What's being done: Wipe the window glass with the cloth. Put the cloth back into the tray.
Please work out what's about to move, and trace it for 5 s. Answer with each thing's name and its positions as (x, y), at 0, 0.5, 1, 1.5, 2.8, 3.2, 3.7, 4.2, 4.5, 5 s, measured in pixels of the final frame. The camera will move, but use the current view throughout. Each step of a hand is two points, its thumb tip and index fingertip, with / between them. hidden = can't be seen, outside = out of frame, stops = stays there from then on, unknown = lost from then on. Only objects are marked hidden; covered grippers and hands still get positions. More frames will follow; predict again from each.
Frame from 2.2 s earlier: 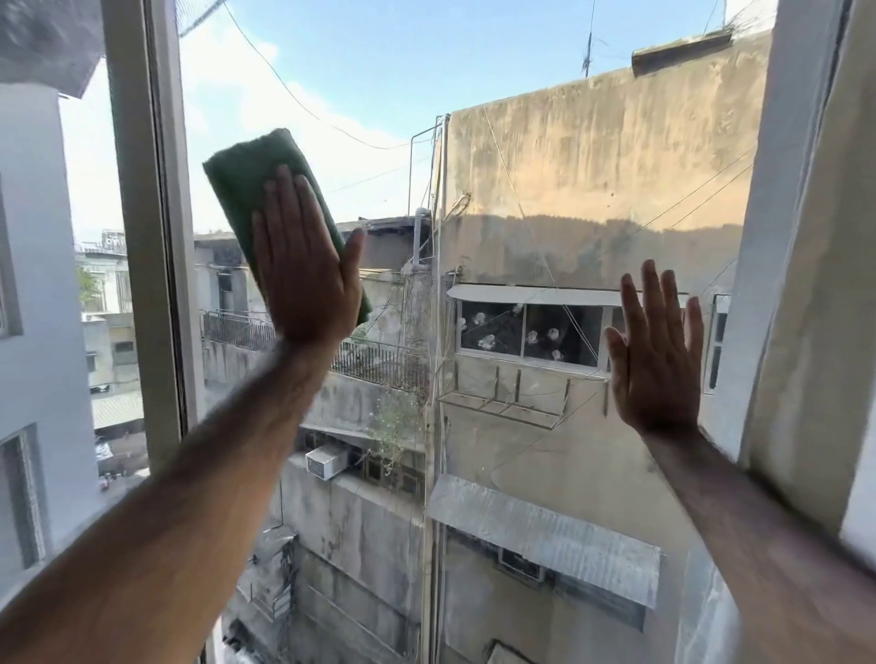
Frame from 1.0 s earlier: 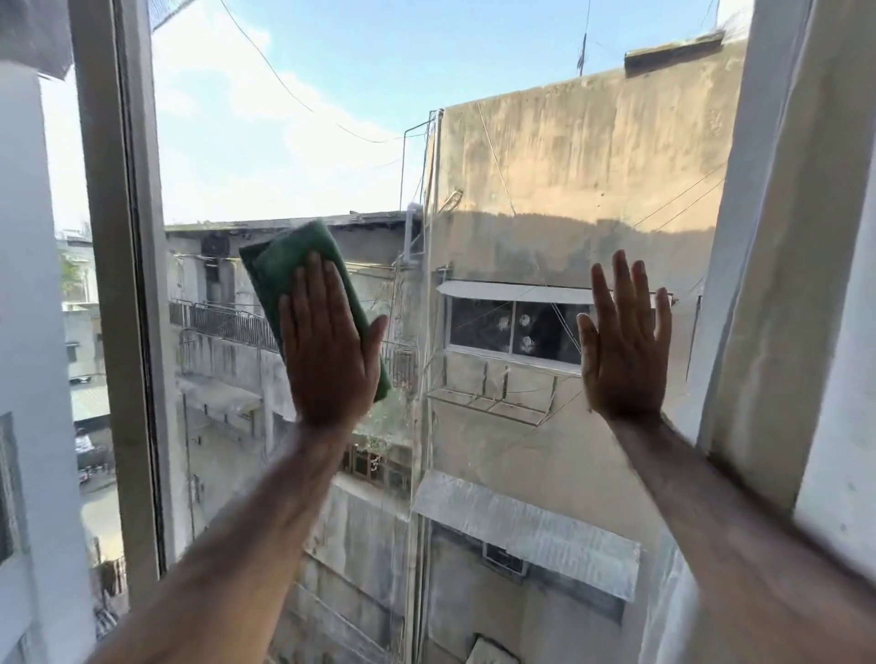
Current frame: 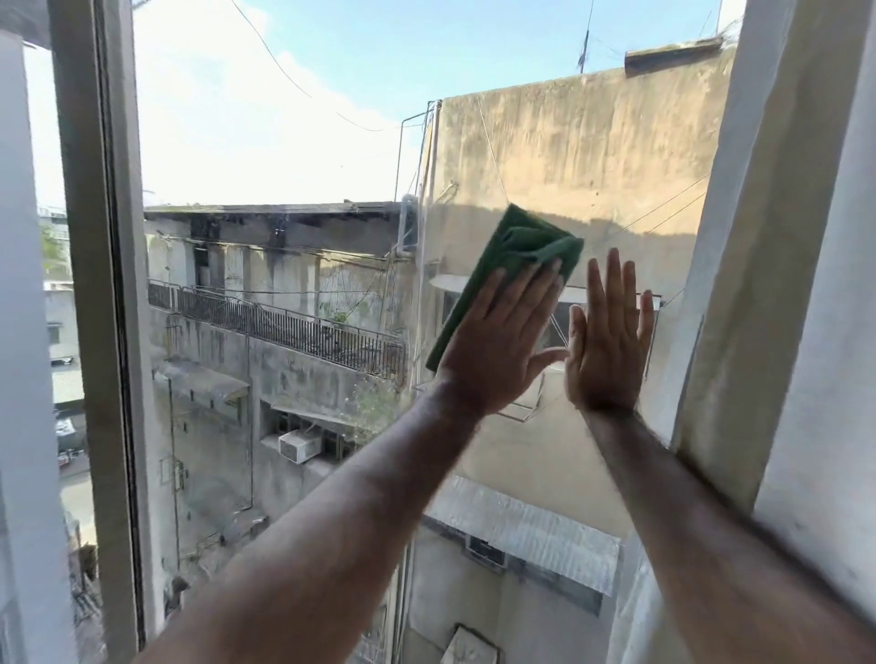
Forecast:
folded green cloth: (501, 290) (326, 237) (379, 368) (372, 199) (403, 325) (404, 328) (403, 332) (359, 376) (321, 515) outside
left hand: (567, 345)/(548, 270) (398, 236)/(336, 189) (422, 427)/(423, 358) (447, 217)/(402, 153) (424, 294)/(433, 268) (408, 259)/(396, 209) (408, 263)/(396, 233) (317, 306)/(295, 295) (250, 488)/(240, 476) outside
right hand: (586, 305)/(603, 259) (585, 305)/(604, 259) (587, 307)/(606, 260) (588, 306)/(607, 259) (585, 305)/(606, 258) (584, 307)/(604, 260) (560, 295)/(596, 270) (394, 415)/(405, 413) (377, 515)/(379, 499) outside

